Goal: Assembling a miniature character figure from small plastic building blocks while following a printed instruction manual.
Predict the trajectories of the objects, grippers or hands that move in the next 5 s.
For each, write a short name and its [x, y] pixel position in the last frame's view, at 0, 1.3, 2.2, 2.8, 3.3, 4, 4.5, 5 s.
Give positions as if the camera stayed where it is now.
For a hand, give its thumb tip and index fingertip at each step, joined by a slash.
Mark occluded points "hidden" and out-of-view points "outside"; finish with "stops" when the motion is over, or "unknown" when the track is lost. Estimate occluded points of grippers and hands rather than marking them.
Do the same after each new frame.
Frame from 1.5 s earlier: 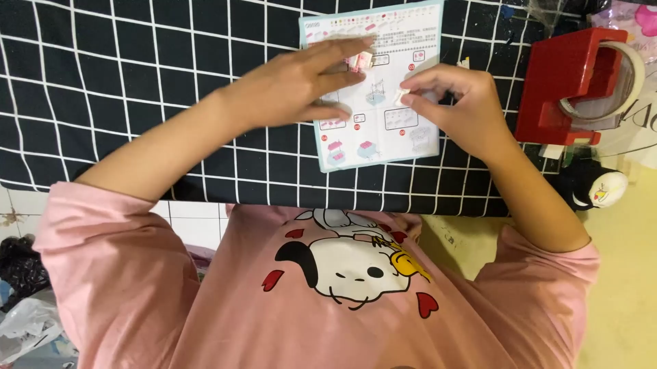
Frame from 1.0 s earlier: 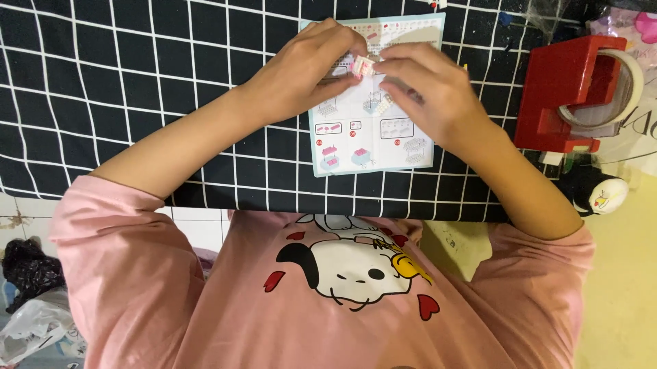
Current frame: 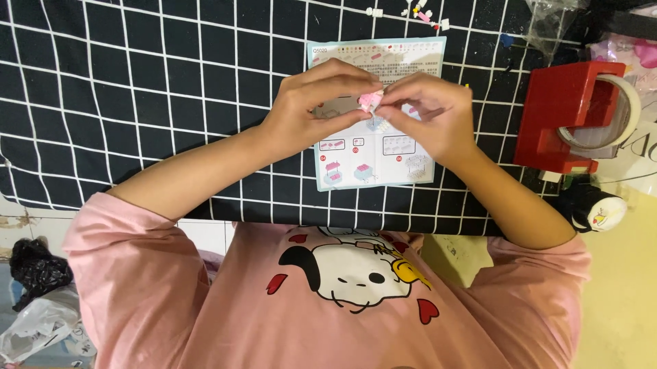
pink and white block figure: [371, 100] [369, 92] [368, 93] [363, 70] [363, 68] [338, 41] [333, 45] [339, 52]
small white brick: hidden hidden hidden [389, 77] [374, 91] [375, 90] [395, 94] [393, 97]
left hand: [371, 118]/[377, 87] [372, 114]/[375, 79] [372, 111]/[371, 87] [362, 84]/[368, 60] [358, 77]/[366, 61] [331, 49]/[329, 36] [329, 46]/[332, 36] [335, 56]/[340, 39]
right hand: [379, 113]/[380, 101] [384, 94]/[382, 80] [371, 101]/[376, 86] [383, 86]/[385, 70] [375, 97]/[371, 88] [373, 94]/[373, 87] [397, 100]/[394, 93] [395, 101]/[395, 97]

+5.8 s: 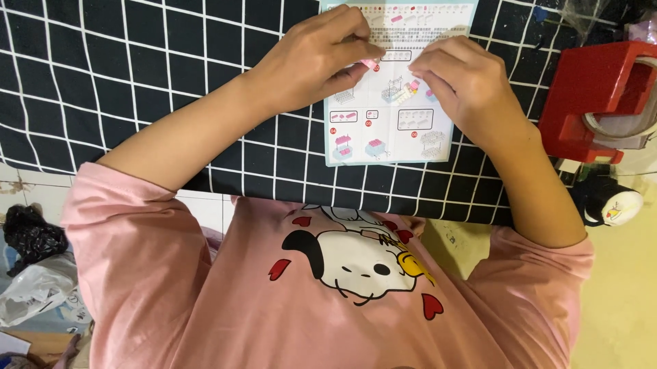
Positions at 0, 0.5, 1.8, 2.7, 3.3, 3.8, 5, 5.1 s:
pink and white block figure: [370, 64] [366, 67] [462, 22] [403, 69] [400, 67] [380, 29] [380, 55] [383, 56]
left hand: [369, 61]/[376, 51] [368, 72]/[388, 51] [368, 36]/[370, 11] [397, 69]/[412, 47] [397, 82]/[412, 50] [373, 37]/[381, 27] [384, 74]/[398, 41] [384, 76]/[400, 43]
right hand: [417, 70]/[414, 67] [418, 83]/[409, 76] [460, 34]/[472, 11] [405, 69]/[407, 61] [413, 72]/[416, 55] [473, 44]/[465, 40] [451, 74]/[455, 67] [450, 73]/[454, 65]

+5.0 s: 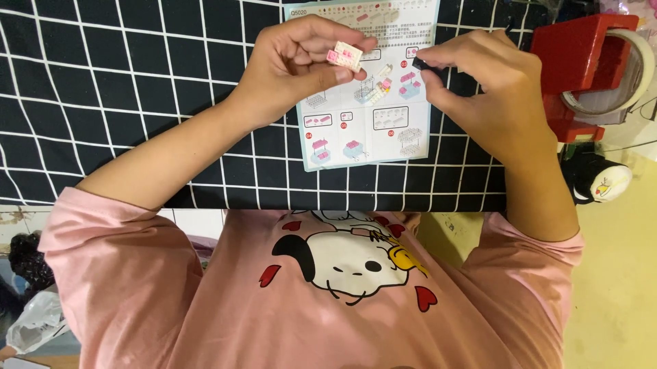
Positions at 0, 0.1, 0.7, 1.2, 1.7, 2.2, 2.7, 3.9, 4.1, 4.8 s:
pink and white block figure: [345, 56] [348, 58] [334, 60] [351, 92] [345, 88] [362, 88] [369, 97] [350, 57] [351, 78] [354, 99]
black brick separator tool: [422, 65] [421, 63] [413, 81] hidden hidden hidden hidden [420, 75] [399, 86] [370, 110]
white and yellow block piece: [377, 93] [377, 93] [377, 93] [377, 97] [378, 112] [379, 114] [379, 114] [379, 114] [379, 114] hidden
left hand: [351, 76]/[360, 41] [352, 77]/[362, 43] [342, 72]/[343, 54] [371, 117]/[364, 70] [347, 97]/[348, 77] [360, 105]/[364, 82] [362, 124]/[372, 82] [342, 83]/[346, 54] [352, 100]/[348, 68] [354, 111]/[357, 115]
right hand: [421, 67]/[423, 60] [421, 66]/[423, 58] [402, 88]/[400, 75] [383, 102]/[382, 88] [383, 124]/[380, 110] [375, 99]/[377, 83] [379, 98]/[385, 89] [422, 79]/[423, 69] [401, 101]/[399, 80] [383, 118]/[372, 110]

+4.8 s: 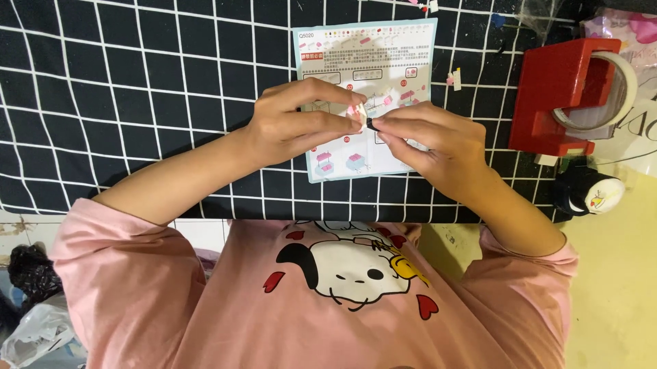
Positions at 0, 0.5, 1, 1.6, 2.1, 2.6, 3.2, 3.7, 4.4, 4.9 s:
pink and white block figure: [356, 113] [357, 109] [360, 124] [362, 123] [354, 111] [357, 99] [357, 106] stops
left hand: [356, 123]/[359, 128] [356, 123]/[358, 122] [365, 138]/[360, 122] [361, 129]/[355, 125] [361, 127]/[355, 103] [363, 122]/[359, 81] [363, 130]/[358, 85] [362, 134]/[355, 94] [363, 136]/[361, 91] [360, 125]/[358, 87]
right hand: [384, 130]/[374, 123] [384, 131]/[375, 119] [383, 124]/[391, 123] [378, 133]/[378, 134] [369, 137]/[376, 130] [355, 144]/[376, 117] [367, 149]/[389, 123] [358, 150]/[380, 128] [366, 150]/[383, 127] [371, 133]/[378, 111]

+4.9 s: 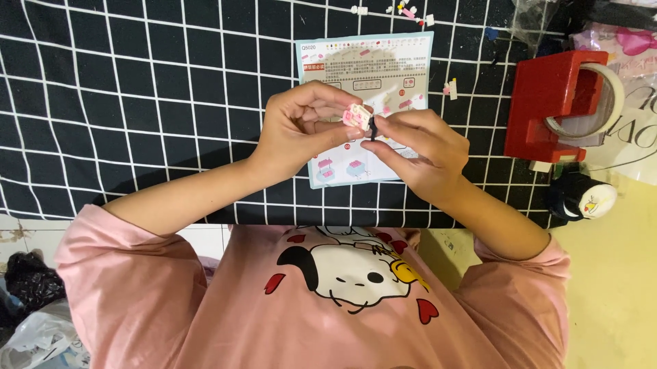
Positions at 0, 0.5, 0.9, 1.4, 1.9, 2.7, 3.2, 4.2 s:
pink and white block figure: [357, 117] [354, 105] [361, 119] [361, 119] [360, 116] [361, 112] [359, 104] [370, 112]
black brick separator tool: [373, 128] [366, 120] [373, 125] [374, 124] [371, 126] [369, 128] [409, 115] [412, 126]
left hand: [361, 133]/[359, 97] [362, 123]/[359, 92] [365, 135]/[364, 104] [364, 136]/[364, 105] [364, 130]/[363, 100] [366, 126]/[364, 97] [359, 113]/[362, 91] [370, 129]/[368, 101]
right hand: [371, 140]/[378, 120] [369, 136]/[370, 117] [374, 135]/[377, 123] [374, 136]/[379, 123] [375, 133]/[377, 125] [372, 129]/[379, 115] [371, 123]/[376, 105] [381, 106]/[381, 105]

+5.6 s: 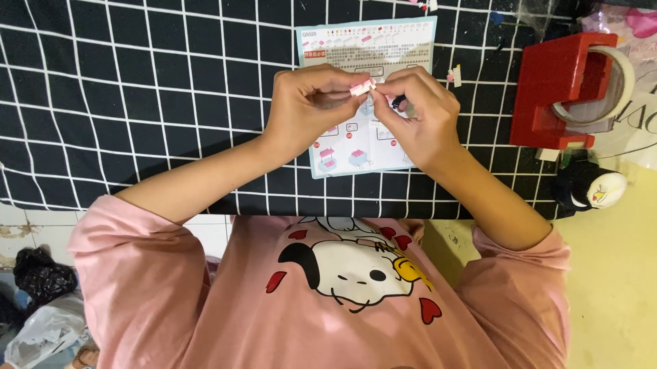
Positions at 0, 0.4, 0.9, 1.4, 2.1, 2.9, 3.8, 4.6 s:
pink and white block figure: [362, 88] [353, 72] [349, 69] hidden hidden hidden [345, 96] [343, 97]
black brick separator tool: [398, 103] [407, 94] [414, 86] [414, 75] [406, 97] [427, 103] hidden hidden
small white brick: hidden [378, 96] [389, 88] [394, 78] [384, 97] hidden hidden hidden
left hand: [366, 100]/[368, 79] [354, 85]/[356, 67] [347, 75]/[355, 64] [343, 93]/[353, 82] [376, 109]/[377, 102] [379, 101]/[376, 100] [347, 105]/[346, 86] [341, 126]/[342, 76]
right hand: [375, 91]/[381, 94] [377, 100]/[381, 97] [385, 94]/[391, 90] [395, 82]/[392, 75] [380, 104]/[381, 95] [400, 113]/[399, 102] [404, 95]/[413, 83] [361, 106]/[356, 103]

